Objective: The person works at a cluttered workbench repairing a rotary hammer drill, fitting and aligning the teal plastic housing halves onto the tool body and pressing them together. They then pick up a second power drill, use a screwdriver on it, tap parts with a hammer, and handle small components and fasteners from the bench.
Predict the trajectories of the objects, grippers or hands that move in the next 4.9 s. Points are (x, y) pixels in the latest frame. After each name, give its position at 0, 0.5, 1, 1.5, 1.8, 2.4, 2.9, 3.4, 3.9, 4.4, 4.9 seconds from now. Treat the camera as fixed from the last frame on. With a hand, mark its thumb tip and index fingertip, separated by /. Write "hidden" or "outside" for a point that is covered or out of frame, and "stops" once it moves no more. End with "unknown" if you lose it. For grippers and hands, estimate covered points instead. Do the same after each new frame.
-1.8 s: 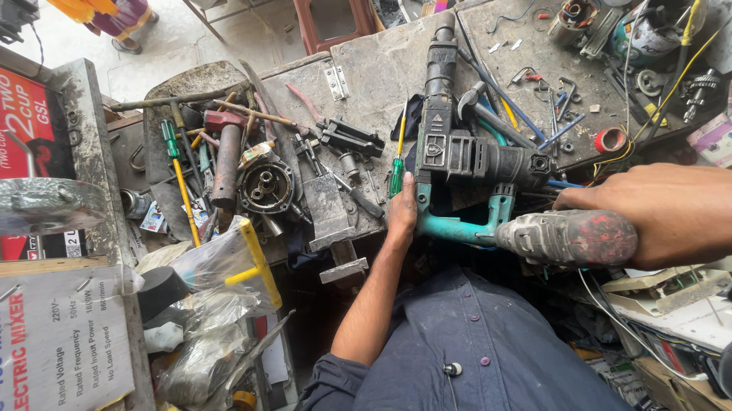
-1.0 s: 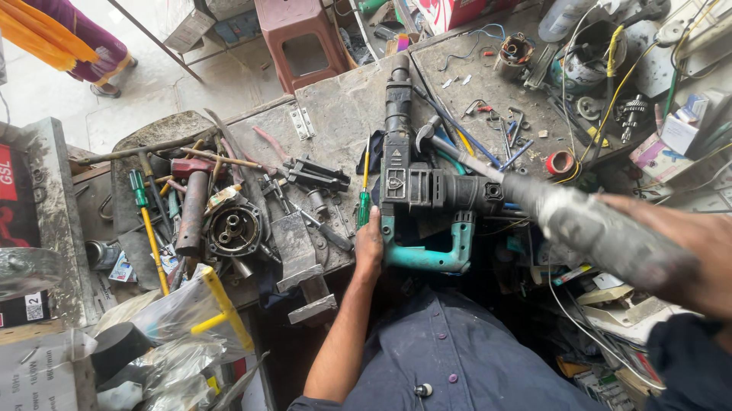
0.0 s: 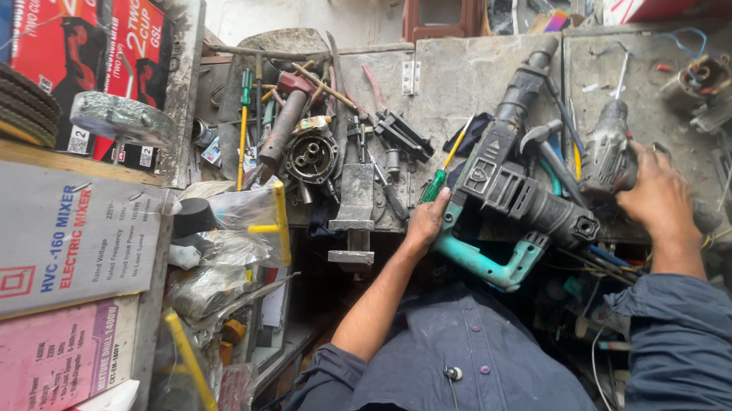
black rotary hammer with teal handle: (501, 186) (502, 190) (503, 183) (512, 170) (505, 179) (504, 187) (501, 186) (500, 185) (502, 186) (505, 179) (514, 179)
left hand: (445, 191)/(450, 218) (458, 196)/(457, 218) (456, 194)/(464, 219) (458, 198)/(490, 214) (457, 194)/(474, 215) (453, 196)/(440, 219) (455, 195)/(438, 214) (465, 209)/(437, 191) (492, 266)/(487, 264) (488, 276)/(491, 270) (505, 269)/(511, 263)
right hand: (619, 187)/(637, 146) (579, 265)/(570, 264) (537, 252)/(528, 248) (526, 225)/(541, 220) (543, 246)/(535, 246) (523, 254)/(509, 254) (526, 250)/(514, 249) (524, 250)/(513, 249) (527, 251)/(518, 252) (484, 201)/(491, 192) (441, 176)/(443, 178)

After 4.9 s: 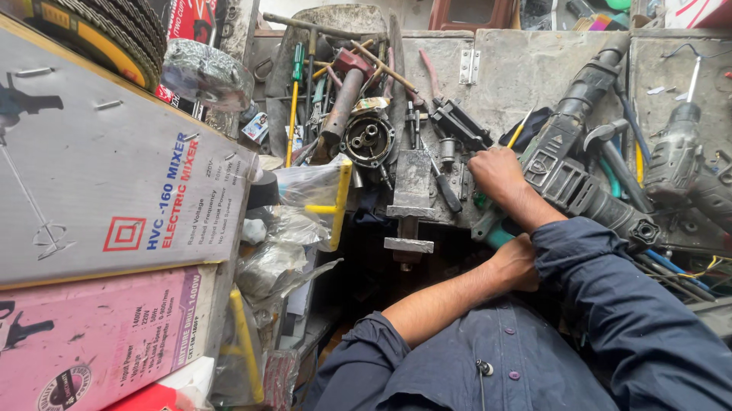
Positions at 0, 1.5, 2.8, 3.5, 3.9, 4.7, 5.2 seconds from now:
black rotary hammer with teal handle: (560, 180) (542, 187) (540, 187) (540, 187) (540, 186) (545, 187) (545, 190)
grey cordless drill driver: (677, 162) (677, 162) (677, 162) (677, 162) (677, 162) (717, 178) outside
left hand: (544, 270)/(551, 264) (516, 275)/(524, 267) (516, 276)/(522, 268) (515, 277)/(522, 268) (515, 275)/(520, 268) (520, 275)/(525, 267) (520, 277)/(525, 272)
right hand: (482, 173)/(484, 175) (565, 274)/(566, 267) (559, 270)/(563, 273) (556, 271)/(560, 272) (693, 243)/(726, 220) (675, 213)/outside (701, 353)/(731, 311)

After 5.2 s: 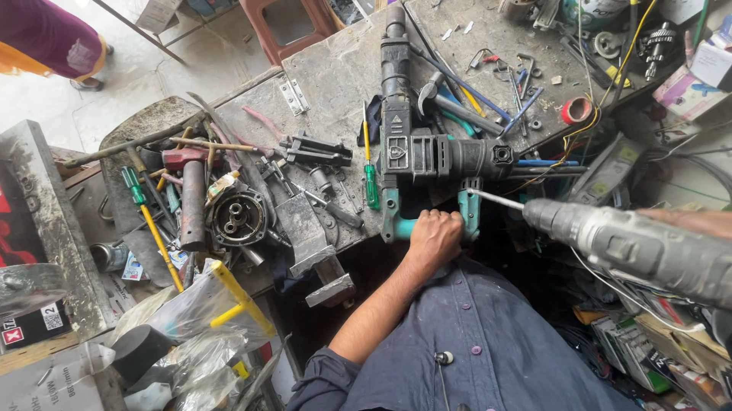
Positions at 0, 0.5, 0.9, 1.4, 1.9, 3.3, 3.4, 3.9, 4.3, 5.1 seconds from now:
black rotary hammer with teal handle: (420, 155) (421, 154) (421, 154) (424, 155) (422, 153) (421, 153) (420, 155) (408, 142) (392, 143) (383, 149)
grey cordless drill driver: (635, 245) (623, 257) (628, 259) (628, 257) (582, 209) (622, 270) (640, 255) (649, 141) (540, 111) (444, 134)
left hand: (448, 237)/(448, 231) (451, 239)/(449, 230) (452, 237)/(450, 230) (451, 235)/(450, 230) (451, 236)/(451, 229) (450, 232)/(451, 226) (449, 234)/(449, 227) (464, 221)/(450, 218) (436, 222)/(424, 231) (431, 233)/(420, 229)
right hand: (593, 218)/(590, 173) (614, 253)/(598, 201) (626, 273)/(599, 217) (630, 283)/(594, 225) (624, 239)/(569, 191) (634, 288)/(591, 218) (628, 282)/(599, 214) (616, 190)/(632, 135) (525, 140)/(546, 90) (458, 160)/(464, 111)

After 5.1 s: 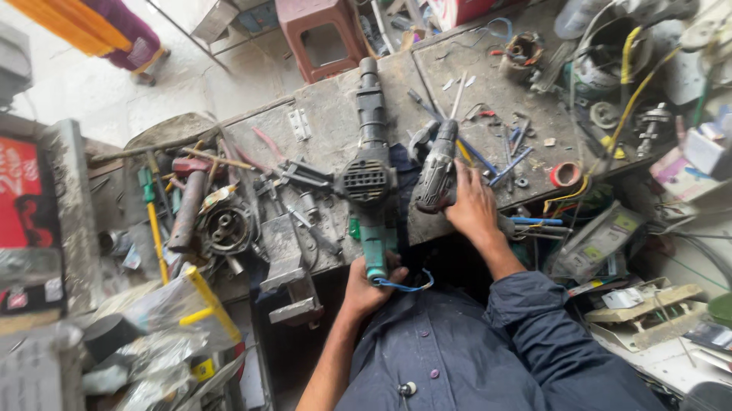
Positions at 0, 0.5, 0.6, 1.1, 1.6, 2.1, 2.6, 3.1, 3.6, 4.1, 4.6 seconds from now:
small round brush cap: hidden hidden hidden hidden hidden (400, 243) (421, 192) (382, 180) (360, 185) hidden hidden
left hand: (406, 272)/(397, 266) (398, 282)/(377, 250) (379, 284)/(357, 240) (332, 192)/(332, 191) (335, 187)/(328, 183) (391, 242)/(400, 241) (347, 166)/(344, 167) (349, 153)/(355, 155) (316, 158)/(329, 161) stops
right hand: (450, 203)/(461, 158) (441, 217)/(454, 168) (444, 219)/(459, 174) (478, 234)/(493, 212) (462, 244)/(469, 215) (402, 256)/(396, 234) (421, 202)/(424, 185) (391, 189)/(384, 176) (370, 192)/(363, 179) (391, 187)/(392, 173) (534, 155)/(541, 145)

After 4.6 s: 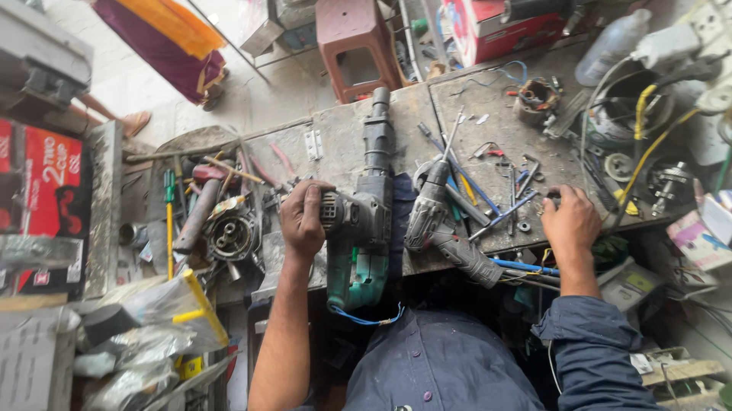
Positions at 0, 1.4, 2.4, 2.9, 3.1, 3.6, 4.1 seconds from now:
steel gear shaft: (669, 186) (669, 186) (669, 186) (678, 190) (661, 197) (549, 191) (540, 191)
left hand: (310, 187)/(328, 189) (321, 186)/(332, 189) (333, 190)/(344, 188) stops
right hand: (543, 199)/(552, 190) (546, 201)/(547, 197) (640, 216)/(673, 210) (668, 194)/(661, 197) (645, 214)/(634, 216) (546, 206)/(556, 206) (569, 200)/(576, 199)

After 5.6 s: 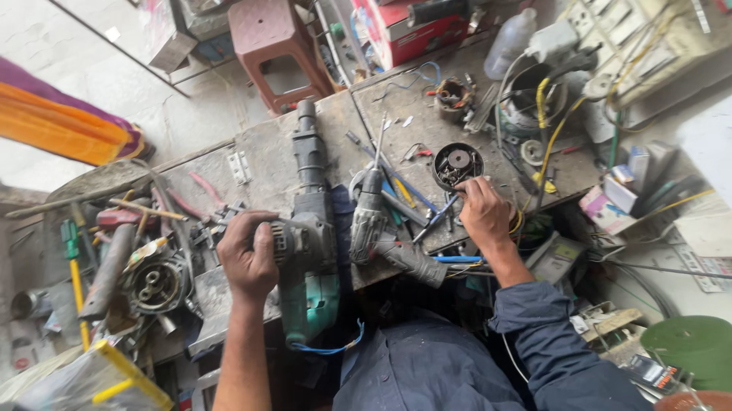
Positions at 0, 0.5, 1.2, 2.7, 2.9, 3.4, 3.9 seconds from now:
round black dish of small parts: (457, 166) (434, 173) stops
right hand: (462, 194)/(461, 190) (445, 205)/(438, 196) (442, 192)/(428, 178) (437, 165)/(439, 159) (443, 156)/(448, 152) (452, 159)/(460, 157) (432, 180)/(446, 165)

